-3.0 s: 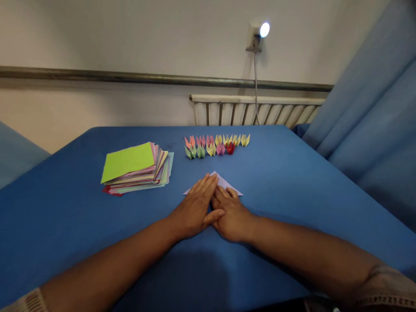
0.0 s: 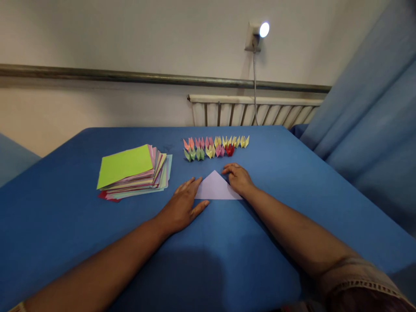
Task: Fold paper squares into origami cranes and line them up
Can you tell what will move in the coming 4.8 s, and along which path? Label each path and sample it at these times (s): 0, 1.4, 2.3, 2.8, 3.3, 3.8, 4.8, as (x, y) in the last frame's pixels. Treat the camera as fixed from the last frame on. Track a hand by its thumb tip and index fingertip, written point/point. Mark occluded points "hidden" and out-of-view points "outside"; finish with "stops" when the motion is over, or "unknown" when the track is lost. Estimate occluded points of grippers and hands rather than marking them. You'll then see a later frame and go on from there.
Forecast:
lavender paper square: (215, 187) (207, 177) (208, 181) (206, 180) (211, 178) (208, 181) (205, 182)
left hand: (208, 203)/(202, 180) (201, 191)/(188, 164) (198, 188)/(198, 186) (195, 190)/(197, 169) (205, 206)/(206, 184) (213, 220)/(209, 189) (211, 221)/(197, 190)
right hand: (231, 175)/(221, 174) (217, 173)/(221, 167) (219, 189)/(220, 184) (217, 186)/(212, 165) (203, 206)/(201, 184) (207, 205)/(209, 183) (207, 197)/(206, 179)

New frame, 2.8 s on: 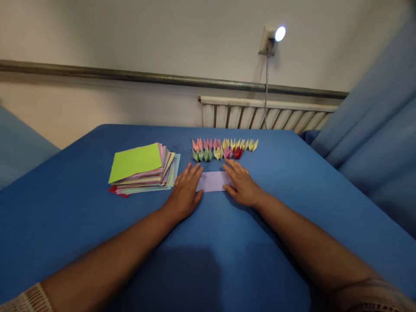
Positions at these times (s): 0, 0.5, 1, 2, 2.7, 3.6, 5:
left hand: (202, 190)/(205, 169) (211, 206)/(213, 185) (219, 222)/(216, 190) (217, 222)/(204, 190) (223, 210)/(214, 182) (217, 209)/(222, 192) (213, 204)/(220, 195)
right hand: (224, 187)/(220, 166) (209, 207)/(208, 184) (213, 207)/(216, 184) (214, 198)/(213, 179) (219, 194)/(225, 176) (232, 180)/(230, 167) (224, 187)/(230, 175)

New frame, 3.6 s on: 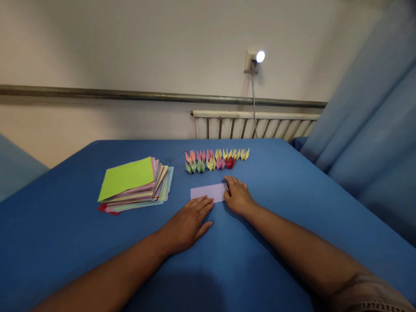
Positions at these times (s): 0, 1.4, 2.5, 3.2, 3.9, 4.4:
left hand: (212, 223)/(216, 204) (208, 218)/(215, 207) (192, 202)/(202, 192) (195, 204)/(201, 200) (196, 198)/(190, 182) (209, 214)/(213, 194)
right hand: (227, 191)/(224, 178) (219, 199)/(225, 186) (222, 191)/(218, 190) (220, 204)/(214, 193) (222, 193)/(223, 180) (205, 223)/(203, 197)

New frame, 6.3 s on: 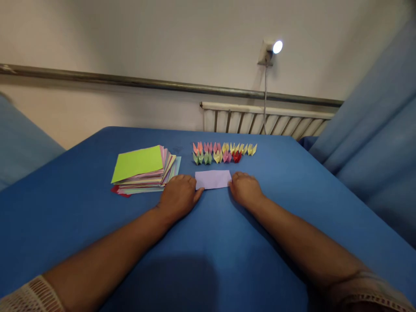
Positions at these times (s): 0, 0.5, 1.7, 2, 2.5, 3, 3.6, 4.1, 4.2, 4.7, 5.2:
lavender paper square: (213, 179) (212, 181) (211, 180) (213, 178) (211, 167) (211, 164) (210, 171) stops
left hand: (204, 190)/(194, 189) (219, 205)/(215, 181) (209, 187)/(206, 171) (208, 180)/(203, 163) (202, 168)/(200, 167) (203, 170)/(202, 168) (208, 175)/(206, 175) (211, 177)/(209, 172) (211, 176)/(209, 173) (211, 177)/(203, 175) (205, 169)/(205, 175)
right hand: (232, 182)/(234, 182) (212, 194)/(212, 178) (219, 187)/(220, 170) (219, 177)/(223, 172) (220, 169)/(221, 171) (222, 168)/(224, 172) (212, 175)/(214, 173) (211, 178)/(209, 172) (211, 178)/(210, 174) (213, 172)/(211, 170) (211, 172)/(210, 173)

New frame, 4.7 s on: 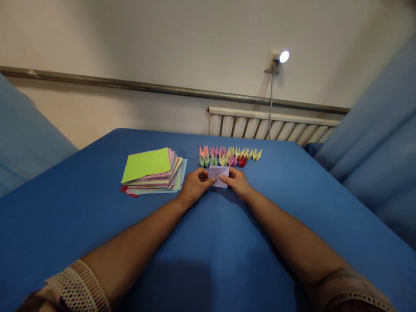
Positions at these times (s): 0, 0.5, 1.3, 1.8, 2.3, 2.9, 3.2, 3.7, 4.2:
lavender paper square: (218, 176) (217, 177) (220, 177) (218, 186) (218, 185) (218, 184) (220, 186) (221, 187) (217, 188)
left hand: (218, 180)/(210, 178) (213, 171)/(212, 178) (217, 182)/(213, 176) (212, 186)/(215, 179) (228, 202)/(227, 183) (223, 221)/(223, 193) (215, 202)/(220, 192) (215, 193)/(220, 187) (211, 194)/(212, 196)
right hand: (220, 175)/(218, 173) (218, 175)/(216, 176) (222, 172)/(226, 175) (226, 185)/(223, 175) (220, 204)/(216, 186) (220, 206)/(221, 187) (227, 196)/(222, 186) (229, 194)/(224, 185) (221, 198)/(221, 196)

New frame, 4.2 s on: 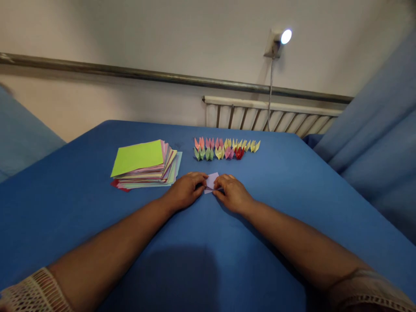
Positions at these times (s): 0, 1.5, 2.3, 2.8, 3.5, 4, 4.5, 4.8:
left hand: (205, 188)/(207, 190) (209, 188)/(213, 188) (210, 190)/(212, 186) (209, 187)/(210, 187) (204, 186)/(209, 186) (206, 189)/(209, 189) (212, 196)/(212, 193) (211, 196)/(214, 193)
right hand: (216, 191)/(216, 190) (221, 182)/(213, 177) (221, 186)/(214, 181) (219, 184)/(217, 185) (217, 185)/(210, 180) (215, 189)/(209, 180) (217, 190)/(213, 187) (220, 189)/(212, 186)

